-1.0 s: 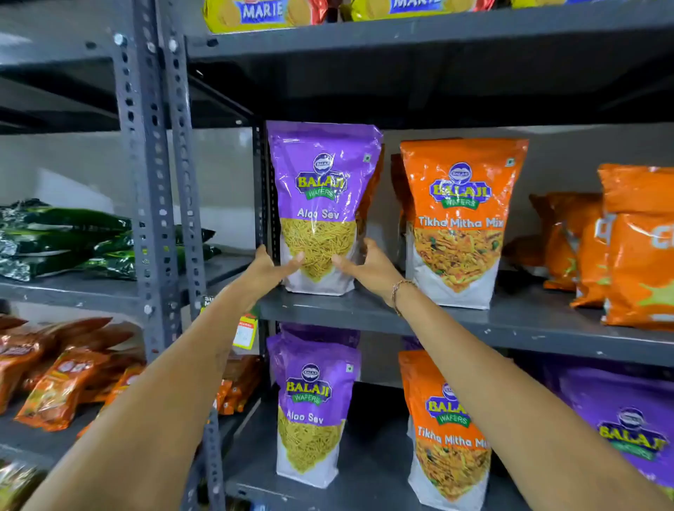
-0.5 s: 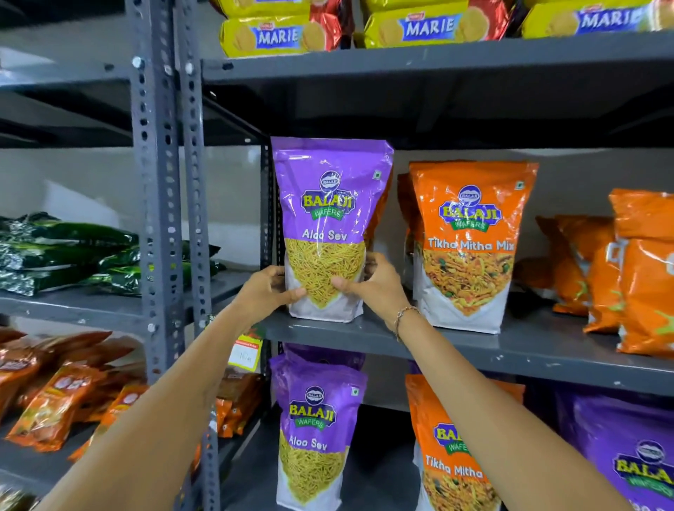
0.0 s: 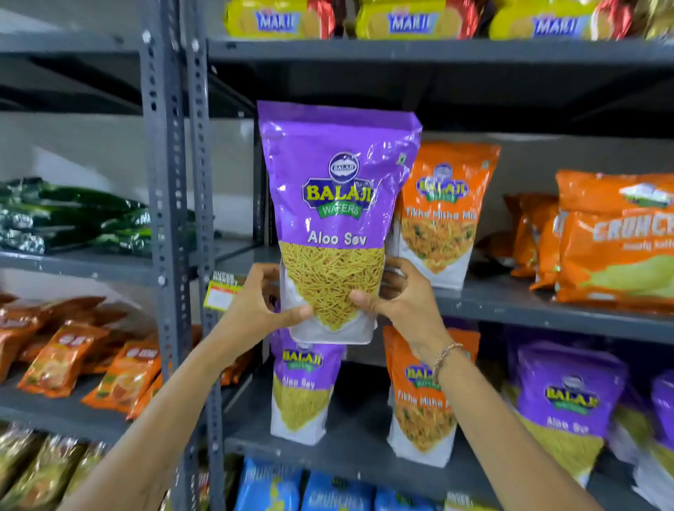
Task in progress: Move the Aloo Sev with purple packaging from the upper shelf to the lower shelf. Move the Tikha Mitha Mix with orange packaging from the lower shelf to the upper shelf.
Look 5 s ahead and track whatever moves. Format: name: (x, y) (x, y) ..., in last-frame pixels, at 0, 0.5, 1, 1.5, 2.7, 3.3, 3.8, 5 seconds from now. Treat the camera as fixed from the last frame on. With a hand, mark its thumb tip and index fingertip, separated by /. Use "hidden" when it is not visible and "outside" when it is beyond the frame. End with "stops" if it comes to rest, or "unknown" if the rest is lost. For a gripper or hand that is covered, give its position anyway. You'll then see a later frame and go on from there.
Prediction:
purple Aloo Sev pouch: (336, 223) (346, 404) (365, 396) (361, 381) stops
orange Tikha Mitha Mix pouch: (421, 395) (421, 395) (421, 395) (430, 378) (486, 414) (444, 217) (346, 164) (321, 196)
left hand: (317, 315)/(288, 279) (350, 502)/(333, 446) (388, 448)/(343, 427) (385, 428)/(342, 412) (463, 483)/(441, 449) (422, 325)/(397, 281) (324, 227)/(317, 209) (306, 244)/(301, 232)
right hand: (347, 300)/(370, 265) (378, 486)/(386, 432) (459, 443)/(460, 438) (430, 435)/(444, 412) (482, 487)/(497, 455) (451, 322)/(470, 289) (345, 223)/(360, 213) (317, 237)/(340, 240)

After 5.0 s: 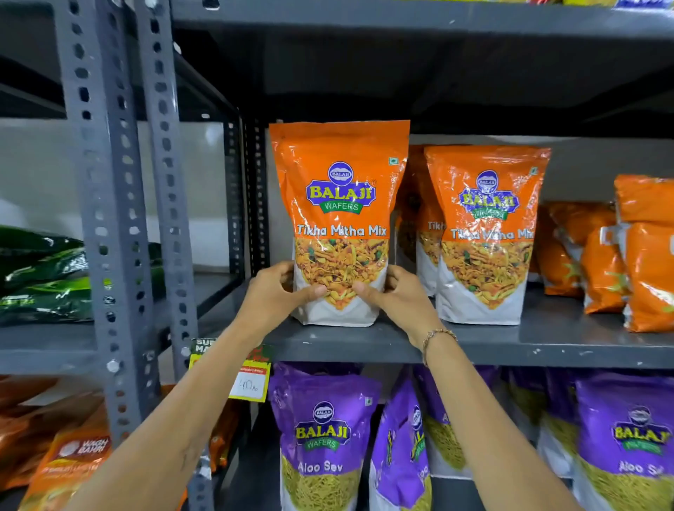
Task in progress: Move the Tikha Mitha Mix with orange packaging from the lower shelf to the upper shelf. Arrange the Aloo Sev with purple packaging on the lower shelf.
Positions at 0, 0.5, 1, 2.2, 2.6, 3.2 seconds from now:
purple Aloo Sev pouch: (401, 455) (401, 455) (401, 455) (462, 439) (471, 443) (466, 439)
orange Tikha Mitha Mix pouch: (339, 223) (343, 310) stops
left hand: (327, 290)/(315, 272) (347, 291)/(343, 291) (438, 508)/(422, 500) outside/(445, 487) outside/(455, 485) outside/(448, 480)
right hand: (346, 281)/(365, 278) (418, 292)/(411, 292) (487, 487)/(477, 486) (512, 510)/(487, 473) outside/(494, 476) outside/(490, 474)

